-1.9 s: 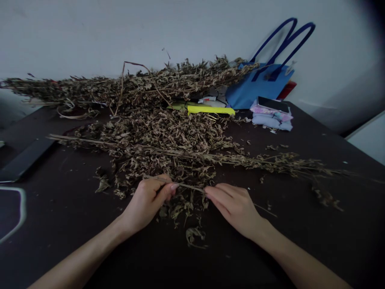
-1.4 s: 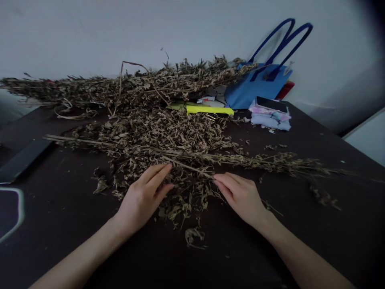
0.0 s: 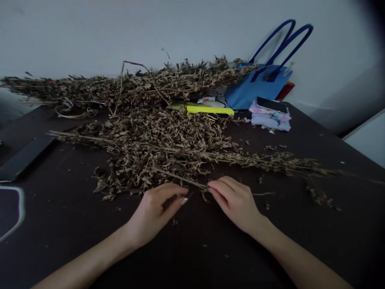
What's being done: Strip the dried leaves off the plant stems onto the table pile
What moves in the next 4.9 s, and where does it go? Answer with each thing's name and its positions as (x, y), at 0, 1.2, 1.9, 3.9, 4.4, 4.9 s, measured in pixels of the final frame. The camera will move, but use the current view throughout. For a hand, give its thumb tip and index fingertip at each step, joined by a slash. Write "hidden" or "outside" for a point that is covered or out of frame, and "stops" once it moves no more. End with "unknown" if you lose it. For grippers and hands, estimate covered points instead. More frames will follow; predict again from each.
short thin dried stem: (208, 188) (191, 189) (193, 193) hidden hidden hidden
left hand: (183, 198)/(189, 191) (182, 187)/(179, 198) (182, 195)/(181, 206) (191, 211)/(188, 222) stops
right hand: (213, 189)/(207, 188) (222, 187)/(214, 179) (213, 190)/(210, 196) unknown

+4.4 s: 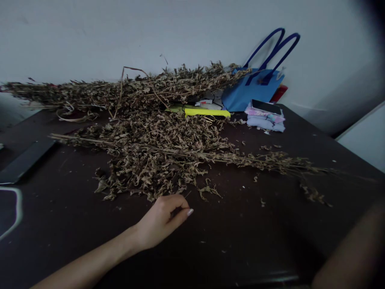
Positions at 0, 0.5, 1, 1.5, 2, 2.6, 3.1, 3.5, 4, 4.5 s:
long dried plant stem: (197, 157) (197, 157) (197, 158) (224, 150) (231, 143) (214, 166) (224, 154) (225, 152) (222, 158) (211, 174)
long dried plant stem: (191, 154) (191, 154) (191, 155) (219, 148) (227, 141) (210, 165) (219, 153) (220, 151) (217, 157) (208, 169)
left hand: (190, 210)/(187, 220) (190, 209)/(188, 219) (189, 207)/(186, 216) (179, 197)/(179, 204) (166, 178)/(169, 168) (175, 195)/(170, 201) (174, 190)/(174, 189) (169, 179)/(171, 174) (154, 161)/(161, 167) (154, 163)/(155, 167)

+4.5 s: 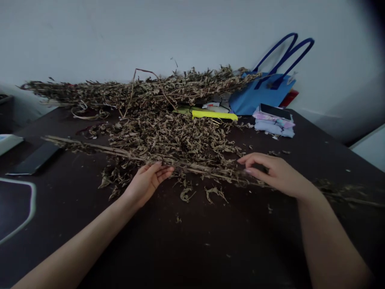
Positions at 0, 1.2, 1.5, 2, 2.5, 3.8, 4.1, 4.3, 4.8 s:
long dried plant stem: (220, 176) (213, 181) (216, 181) (218, 187) (219, 191) (207, 176) (204, 178) (204, 181) (202, 178)
long dried plant stem: (217, 170) (216, 159) (222, 155) (228, 152) (255, 145) (237, 166) (237, 166) (237, 166) (238, 154)
left hand: (162, 162)/(164, 166) (176, 174)/(181, 176) (174, 177)/(180, 177) (177, 180)/(183, 180) (179, 183)/(183, 183) (158, 162)/(162, 162) (168, 168)/(172, 165) (169, 168)/(173, 168) (170, 169)/(174, 170)
right hand: (245, 171)/(244, 170) (236, 161)/(232, 159) (242, 157)/(237, 157) (247, 155)/(242, 154) (264, 149)/(258, 148) (245, 187)/(247, 192) (245, 185)/(248, 191) (257, 182)/(259, 174) (262, 162)/(258, 162)

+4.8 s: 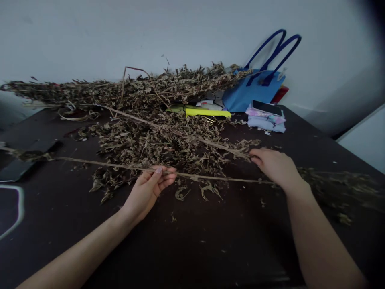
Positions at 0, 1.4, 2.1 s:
long dried plant stem: (196, 177) (191, 175) (195, 188)
long dried plant stem: (232, 151) (263, 120) (230, 142)
left hand: (163, 169)/(167, 169) (154, 165)/(156, 165) (171, 178)/(174, 180)
right hand: (254, 158)/(251, 158) (302, 137)/(297, 131) (254, 146)/(250, 140)

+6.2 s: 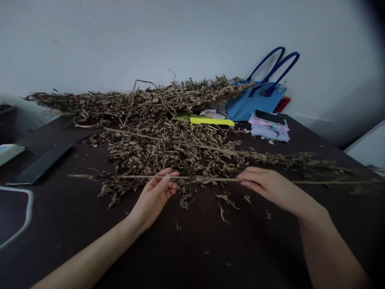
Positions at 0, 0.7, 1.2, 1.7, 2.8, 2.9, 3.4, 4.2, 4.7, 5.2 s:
long dried plant stem: (235, 180) (247, 194) (263, 182) (268, 179) (270, 183) (270, 183) (270, 181) (275, 173) (271, 176) (265, 182)
left hand: (170, 177)/(172, 170) (179, 186)/(188, 182) (177, 184)/(179, 182) (162, 172)/(160, 170) (159, 169)/(161, 169) (157, 168)/(160, 169) (173, 180)/(171, 178) (176, 187)/(176, 183) (165, 175)/(165, 167) (169, 175)/(172, 175)
right hand: (243, 182)/(235, 182) (207, 196)/(199, 185) (224, 179)/(216, 175) (230, 177)/(225, 174) (226, 180)/(223, 179) (226, 180)/(223, 179) (228, 177)/(225, 174) (237, 170)/(231, 169) (232, 174)/(226, 172) (222, 183)/(215, 174)

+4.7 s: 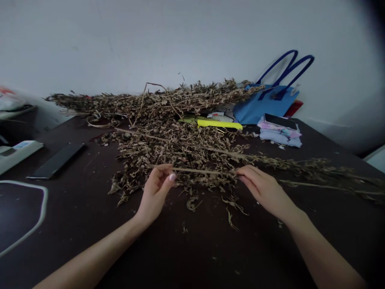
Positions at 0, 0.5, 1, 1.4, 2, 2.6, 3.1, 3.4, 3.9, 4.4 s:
long dried plant stem: (286, 182) (280, 189) (259, 180) (255, 178) (243, 178) (240, 179) (238, 178) (234, 179) (236, 179) (238, 180)
left hand: (175, 176)/(175, 168) (178, 176)/(181, 176) (159, 160)/(160, 160) (161, 161)/(163, 158) (173, 171)/(173, 171) (171, 171)/(172, 167) (174, 173)/(175, 167) (171, 168)/(173, 165) (178, 176)/(178, 175) (180, 180)/(183, 177)
right hand: (242, 178)/(235, 176) (232, 187)/(224, 177) (260, 182)/(254, 176) (252, 179)/(245, 179) (246, 183)/(239, 180) (244, 182)/(238, 180) (246, 182)/(238, 180) (245, 184)/(237, 181) (250, 185)/(238, 182) (252, 184)/(239, 182)

